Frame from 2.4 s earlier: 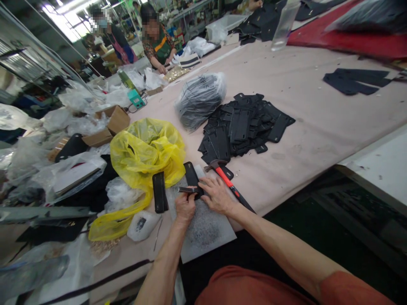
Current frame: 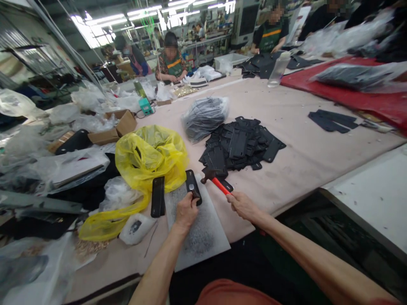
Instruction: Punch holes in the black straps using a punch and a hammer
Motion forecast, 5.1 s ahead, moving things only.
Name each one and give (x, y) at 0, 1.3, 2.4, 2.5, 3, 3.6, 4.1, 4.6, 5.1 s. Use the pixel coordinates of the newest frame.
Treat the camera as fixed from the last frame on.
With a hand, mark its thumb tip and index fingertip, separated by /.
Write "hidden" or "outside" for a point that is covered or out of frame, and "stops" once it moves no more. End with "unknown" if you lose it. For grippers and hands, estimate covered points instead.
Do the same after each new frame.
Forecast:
metal hole punch: (192, 191) (183, 193) (179, 189) (179, 190) (183, 190) (180, 190) (170, 194) (170, 202) (170, 200)
black strap: (193, 186) (193, 184) (193, 186) (193, 186) (193, 185) (193, 187) (193, 187) (198, 181) (227, 141)
left hand: (195, 198)/(197, 197) (191, 195)/(194, 193) (188, 193)/(190, 190) (188, 193)/(190, 190) (189, 194)/(192, 191) (189, 193)/(190, 191) (181, 196)/(181, 195) (178, 203)/(179, 202) (177, 203)/(179, 201)
right hand: (229, 194)/(229, 201) (204, 203)/(199, 194) (207, 204)/(203, 199) (205, 205)/(200, 197) (194, 214)/(194, 220) (249, 202)/(248, 206) (216, 205)/(217, 198) (205, 191)/(205, 184) (230, 153)/(235, 149)

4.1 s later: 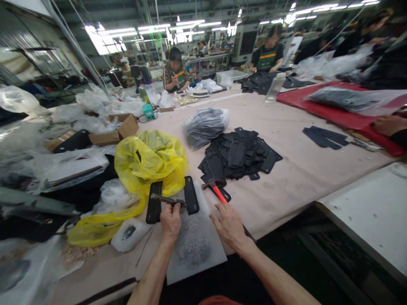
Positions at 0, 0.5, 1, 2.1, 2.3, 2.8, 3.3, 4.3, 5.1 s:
red-handled claw hammer: (221, 197) (221, 197) (221, 197) (232, 165) (230, 186) (228, 200) (242, 213) stops
metal hole punch: (167, 200) (167, 208) (166, 206) (164, 208) (166, 207) (176, 210) (167, 218) stops
black strap: (191, 195) (196, 189) (226, 150) hidden hidden hidden hidden hidden hidden
black strap: (153, 202) (153, 202) (153, 202) (153, 202) (153, 202) (153, 202) (153, 202) (158, 195) (160, 203)
black strap: (159, 205) (159, 205) (159, 205) (159, 205) (159, 205) (159, 205) (159, 205) (162, 196) (162, 215)
left hand: (178, 203)/(178, 202) (174, 211)/(176, 209) (174, 210)/(175, 208) (173, 209)/(173, 209) (173, 210)/(174, 208) (178, 213)/(180, 208) (169, 221)/(174, 215) (169, 223)/(173, 218) (169, 224)/(171, 215)
right hand: (213, 214)/(214, 207) (202, 199)/(203, 192) (228, 162)/(233, 159) (236, 172)/(236, 169) (233, 192)/(233, 192) (227, 209)/(224, 205) (171, 201)/(172, 203) (158, 187)/(160, 179) (162, 207)/(157, 206)

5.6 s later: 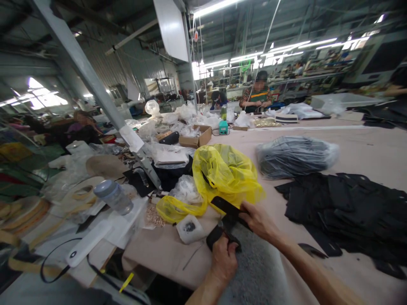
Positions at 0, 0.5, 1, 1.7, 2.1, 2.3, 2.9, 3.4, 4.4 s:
red-handled claw hammer: (313, 252) (313, 252) (313, 252) (313, 252) (313, 252) (313, 252) (313, 252) (313, 252) outside
metal hole punch: (230, 236) (232, 239) (233, 228) (256, 223) (258, 223) (257, 221) (268, 229) (266, 227) (261, 223)
black strap: (230, 211) (248, 235) (268, 263) (269, 265) (268, 264) (268, 264) (269, 266) (273, 266) (273, 267)
left hand: (232, 245)/(236, 240) (234, 245)/(235, 237) (242, 235)/(241, 232) (267, 231)/(268, 230) (268, 231)/(270, 230) (267, 230)/(268, 229) (270, 233)/(273, 232) stops

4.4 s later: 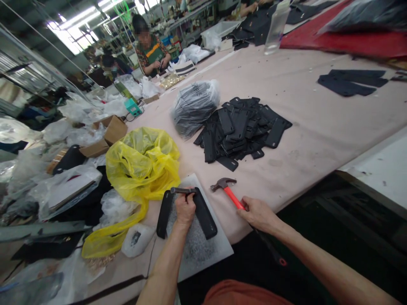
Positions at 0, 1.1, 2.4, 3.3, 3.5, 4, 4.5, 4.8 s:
red-handled claw hammer: (242, 208) (200, 175) (227, 197) (234, 205) stops
metal hole punch: (183, 191) (192, 185) (190, 186) (172, 188) (172, 192) (179, 202) stops
black strap: (204, 213) (204, 213) (204, 213) (202, 212) (203, 213) (193, 194) stops
left hand: (191, 193)/(193, 189) (193, 194)/(195, 191) (193, 193)/(194, 190) (180, 191)/(182, 190) (181, 196)/(183, 193) (187, 205)/(189, 200) (190, 206)/(192, 201) (191, 206)/(193, 201)
right hand: (241, 209)/(244, 211) (220, 183)/(223, 187) (225, 206)/(222, 191) (206, 235)/(200, 210) (210, 244)/(200, 212) (200, 219)/(195, 196) (202, 211)/(198, 198) (203, 210)/(198, 197)

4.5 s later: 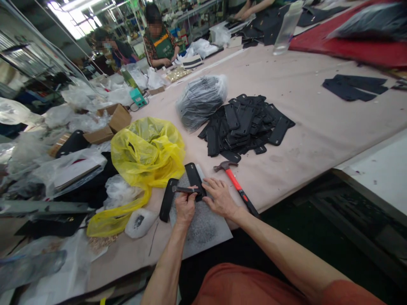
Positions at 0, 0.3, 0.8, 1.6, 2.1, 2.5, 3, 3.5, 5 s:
red-handled claw hammer: (238, 186) (238, 186) (238, 186) (238, 168) (249, 142) (309, 99) (239, 186) (241, 191) (241, 191)
metal hole punch: (186, 190) (185, 191) (195, 190) (195, 187) (197, 186) (197, 185) (194, 188) (193, 188) (170, 212)
black strap: (195, 181) (195, 181) (195, 180) (195, 180) (195, 180) (195, 180) (195, 180) (195, 180) (235, 127)
left hand: (194, 192)/(196, 188) (195, 193)/(197, 188) (198, 192)/(200, 187) (198, 194)/(201, 190) (198, 194)/(201, 191) (199, 194)/(201, 191) (198, 193)/(200, 191) (196, 191)/(199, 187) (176, 213)/(179, 209)
right hand: (205, 198)/(201, 186) (206, 197)/(202, 185) (211, 195)/(207, 184) (239, 175)/(241, 183) (237, 185)/(242, 190) (242, 174)/(241, 181) (242, 189)/(243, 194) (206, 199)/(201, 190) (219, 143)/(223, 137)

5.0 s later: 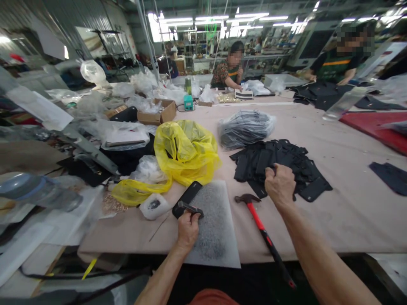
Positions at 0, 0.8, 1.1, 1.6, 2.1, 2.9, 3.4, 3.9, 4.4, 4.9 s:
red-handled claw hammer: (261, 229) (261, 229) (261, 229) (261, 229) (261, 229) (261, 229) (258, 223) (283, 209) (330, 182) (275, 197)
metal hole punch: (190, 208) (190, 208) (189, 207) (204, 195) (215, 192) (222, 194) stops
black strap: (187, 197) (213, 193) (225, 218) (221, 214) (222, 216) (224, 214) (226, 222) stops
left hand: (196, 213)/(199, 210) (197, 212)/(200, 210) (197, 212)/(199, 210) (212, 200)/(213, 199) (221, 197)/(223, 195) stops
right hand: (263, 170)/(266, 167) (212, 194)/(210, 185) (227, 214)/(228, 202) (224, 217)/(231, 208) (227, 221)/(228, 207) (228, 220)/(229, 206) (261, 226)/(263, 226) unknown

